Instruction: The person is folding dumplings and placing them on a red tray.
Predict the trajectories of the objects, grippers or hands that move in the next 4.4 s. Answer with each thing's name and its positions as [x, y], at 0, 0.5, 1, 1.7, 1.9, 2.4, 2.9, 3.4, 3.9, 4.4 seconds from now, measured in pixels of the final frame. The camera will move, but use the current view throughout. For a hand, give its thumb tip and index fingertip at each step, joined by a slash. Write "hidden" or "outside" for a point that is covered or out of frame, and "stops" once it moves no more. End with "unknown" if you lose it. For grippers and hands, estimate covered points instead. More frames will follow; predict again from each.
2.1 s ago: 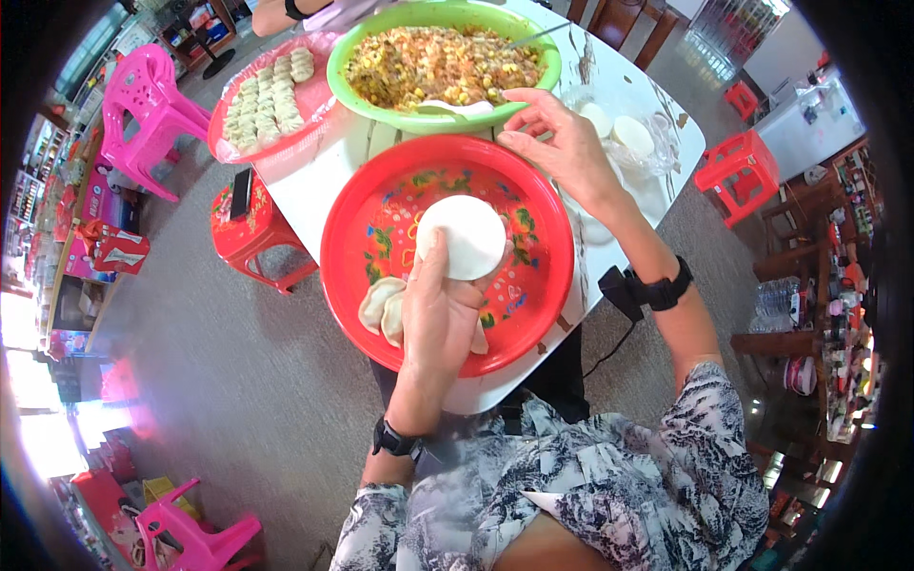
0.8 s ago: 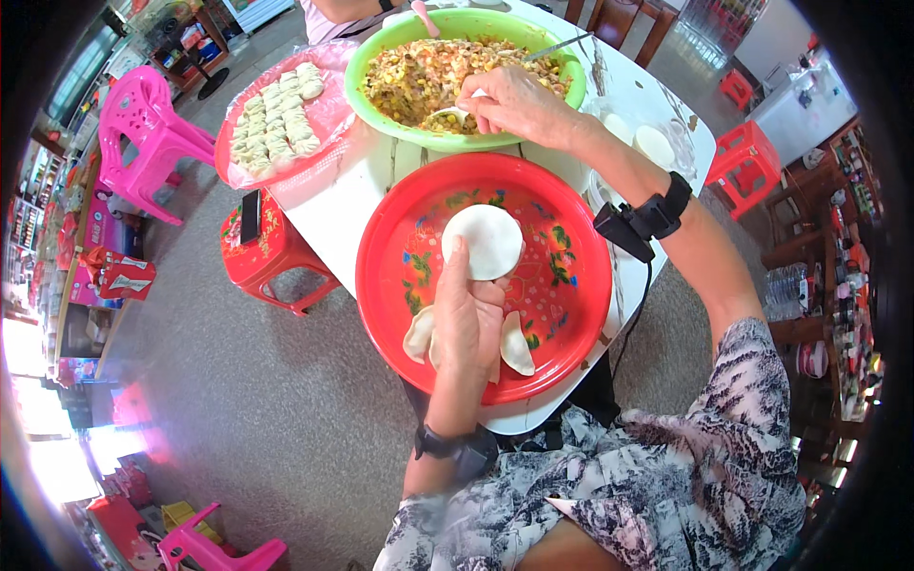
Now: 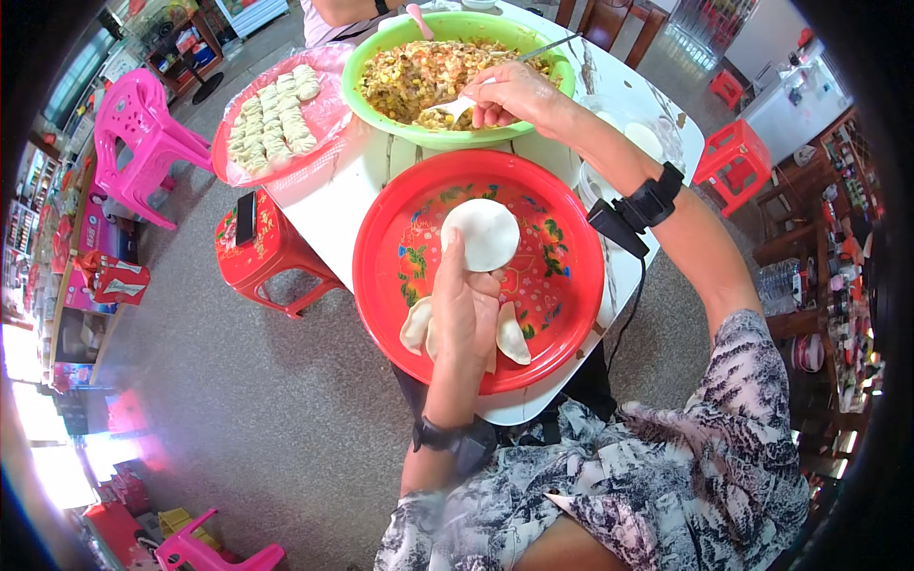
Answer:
round white dumpling wrapper: [480, 234] [476, 229] [466, 239] [489, 242] [486, 246] [483, 250] [476, 275] [482, 271] [515, 256] [505, 262]
white plastic spoon: [454, 107] [467, 84] [506, 196] [528, 222] [524, 227] [539, 225] [476, 112] [485, 123] stops
left hand: [452, 231]/[469, 214] [437, 227]/[464, 201] [426, 239]/[448, 206] [453, 242]/[474, 214] [453, 246]/[473, 217] [446, 250]/[470, 221] [427, 286]/[461, 252] [437, 277]/[471, 246] [474, 262]/[510, 231] [464, 263]/[495, 233]
right hand: [462, 89]/[465, 105] [488, 61]/[484, 73] [561, 183]/[537, 184] [574, 265]/[565, 233] [579, 265]/[565, 236] [593, 253]/[570, 232] [487, 98]/[486, 102] [523, 256]/[532, 234] [541, 279]/[549, 264] [555, 190]/[557, 179]

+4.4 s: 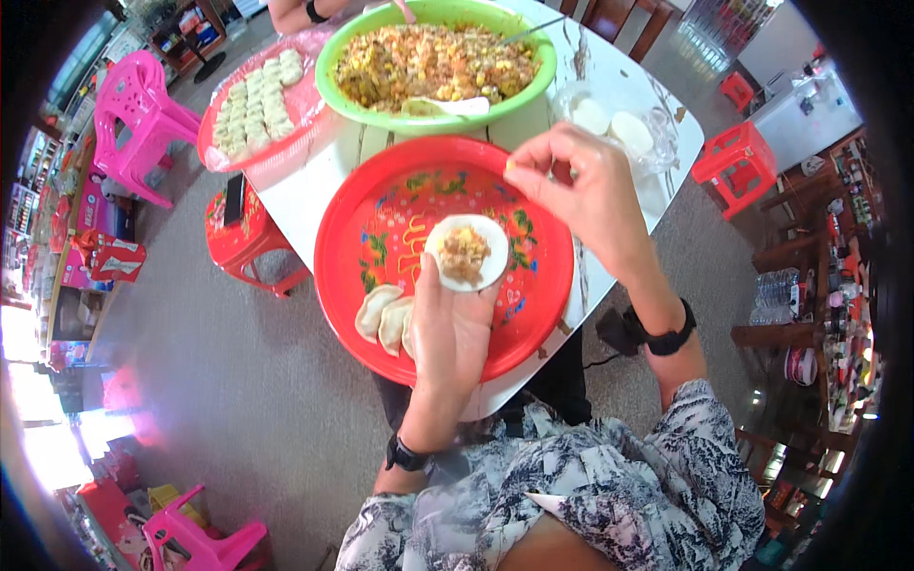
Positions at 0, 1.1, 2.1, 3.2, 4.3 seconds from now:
round white dumpling wrapper: [467, 253] [475, 298] [482, 292] [484, 296] [494, 300]
left hand: [423, 252]/[460, 222] [413, 293]/[469, 263] [424, 287]/[474, 265] [441, 294]/[486, 264] [462, 296]/[504, 268]
right hand: [523, 178]/[527, 167] [515, 280]/[509, 267] [514, 94]/[519, 92] [502, 308]/[499, 286] [508, 315]/[496, 284]

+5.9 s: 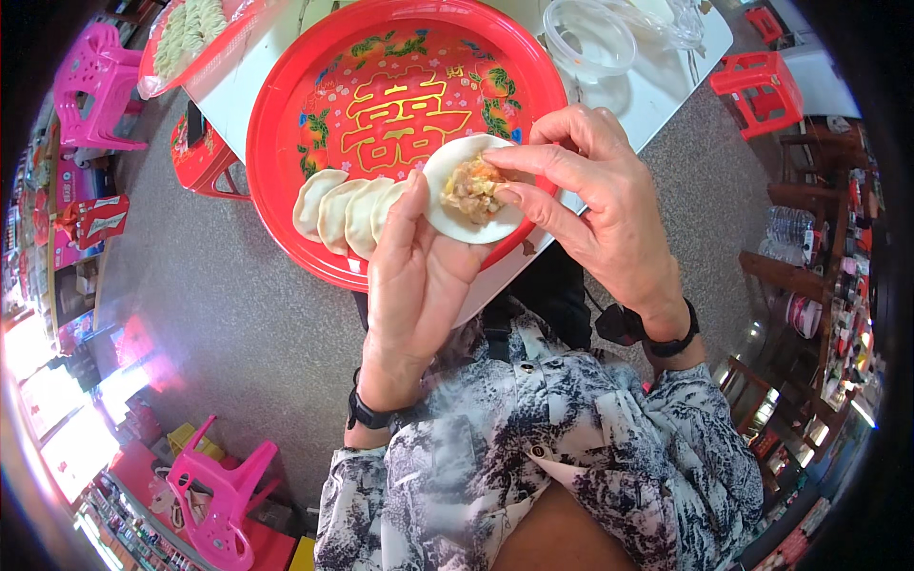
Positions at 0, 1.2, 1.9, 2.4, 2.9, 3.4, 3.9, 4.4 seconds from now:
round white dumpling wrapper: [473, 190] [474, 197] [486, 203] [475, 204] [478, 202] [485, 194] [498, 184] [499, 185]
right hand: [521, 192]/[503, 152] [539, 203]/[535, 167] [524, 218]/[535, 204] [512, 230]/[517, 210] [589, 118]/[592, 82] [569, 93]/[589, 53] [573, 144]/[549, 101] [560, 191]/[539, 138]

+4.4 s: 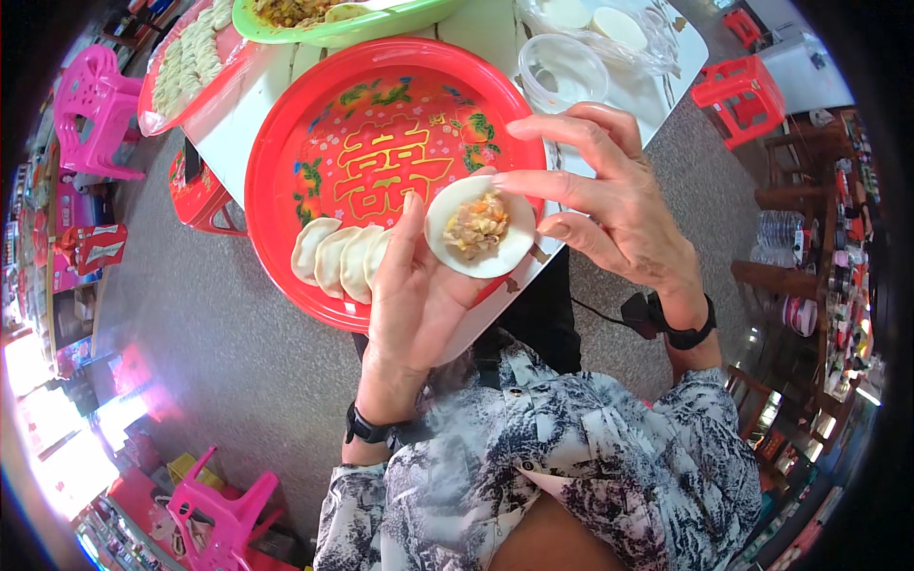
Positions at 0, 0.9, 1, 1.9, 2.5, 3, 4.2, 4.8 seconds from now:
round white dumpling wrapper: [480, 227] [463, 221] [463, 222] [455, 208] [468, 185] [477, 185] [485, 192] [487, 212]
left hand: [404, 199]/[482, 177] [400, 199]/[453, 168] [398, 200]/[453, 166] [407, 191]/[457, 166] [406, 174]/[461, 142] [416, 175]/[472, 139] [422, 180]/[483, 140] [408, 185]/[488, 164]
right hand: [536, 230]/[515, 180] [535, 249]/[520, 197] [532, 246]/[518, 194] [559, 116]/[567, 86] [526, 266]/[510, 211] [520, 286]/[512, 213] [510, 287]/[497, 233] [569, 85]/[565, 78]

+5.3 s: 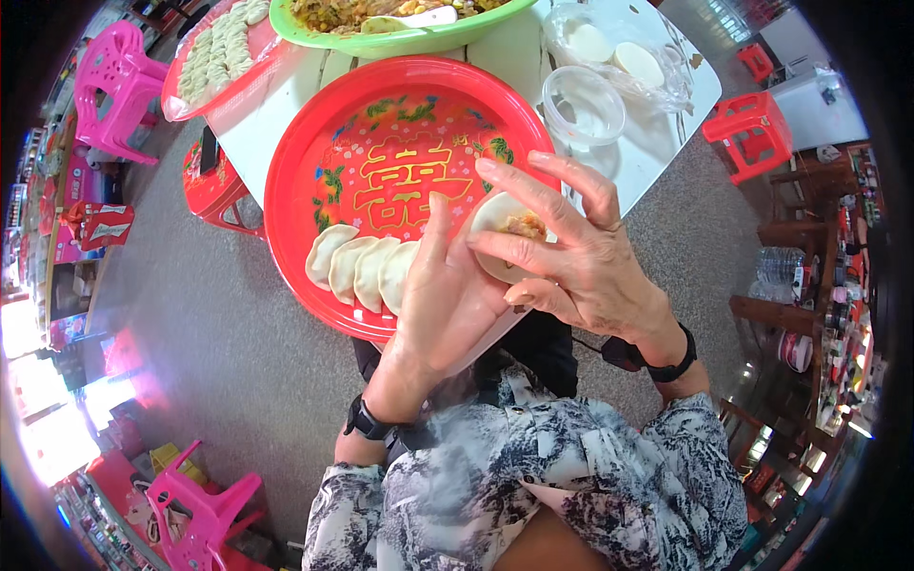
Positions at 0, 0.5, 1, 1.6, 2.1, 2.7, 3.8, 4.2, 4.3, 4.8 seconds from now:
round white dumpling wrapper: [514, 236] [516, 247] [511, 264] [499, 341] [495, 380] [420, 369] [409, 376] [427, 379] [434, 378] [470, 363]
left hand: [431, 194]/[525, 189] [427, 200]/[517, 190] [413, 225]/[513, 204] [397, 314]/[494, 271] [447, 365]/[505, 321] [412, 368]/[427, 309] [408, 395]/[447, 335] [459, 399]/[452, 318] [464, 392]/[441, 299] [503, 373]/[488, 284]
right hand: [516, 296]/[495, 236] [557, 263]/[527, 194] [555, 287]/[506, 219] [559, 365]/[508, 296] [545, 394]/[531, 397] [477, 391]/[455, 389] [441, 367]/[423, 365] [450, 371]/[425, 361] [459, 369]/[436, 361] [502, 352]/[498, 347]

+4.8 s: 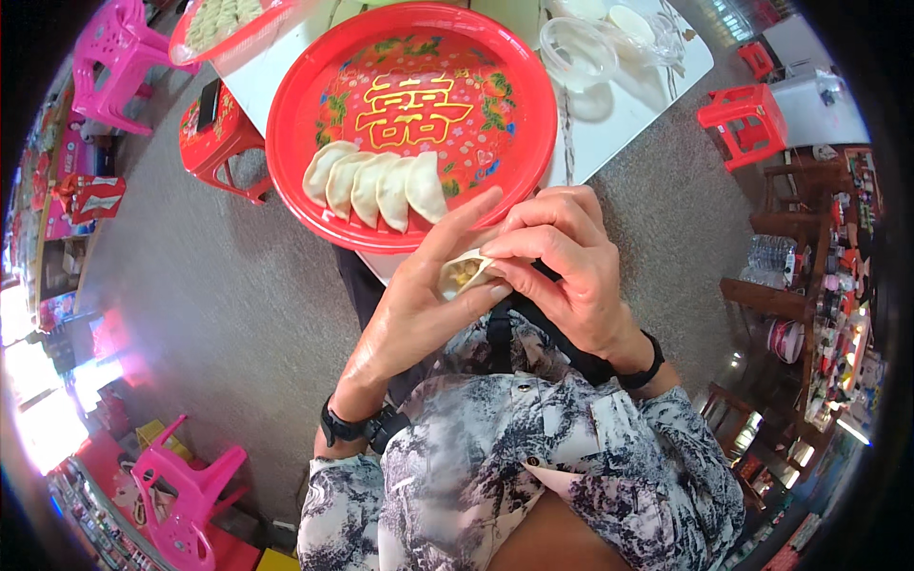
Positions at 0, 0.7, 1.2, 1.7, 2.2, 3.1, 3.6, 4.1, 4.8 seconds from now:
round white dumpling wrapper: [468, 273] [491, 229] [486, 232] [493, 231] [494, 236] [502, 237] [498, 234] [509, 231] [505, 234]
left hand: [503, 287]/[487, 193] [524, 252]/[511, 188] [522, 256]/[512, 186] [521, 259]/[514, 201] [524, 261]/[521, 198] [529, 261]/[529, 206] [528, 257]/[525, 200] [524, 253]/[524, 207] [523, 247]/[521, 210]
right hand: [501, 262]/[499, 246] [528, 237]/[536, 214] [522, 229]/[527, 214] [523, 231]/[523, 196] [521, 232]/[515, 217] [518, 237]/[508, 214] [517, 231]/[511, 208] [504, 236]/[500, 213] [496, 231]/[485, 212]

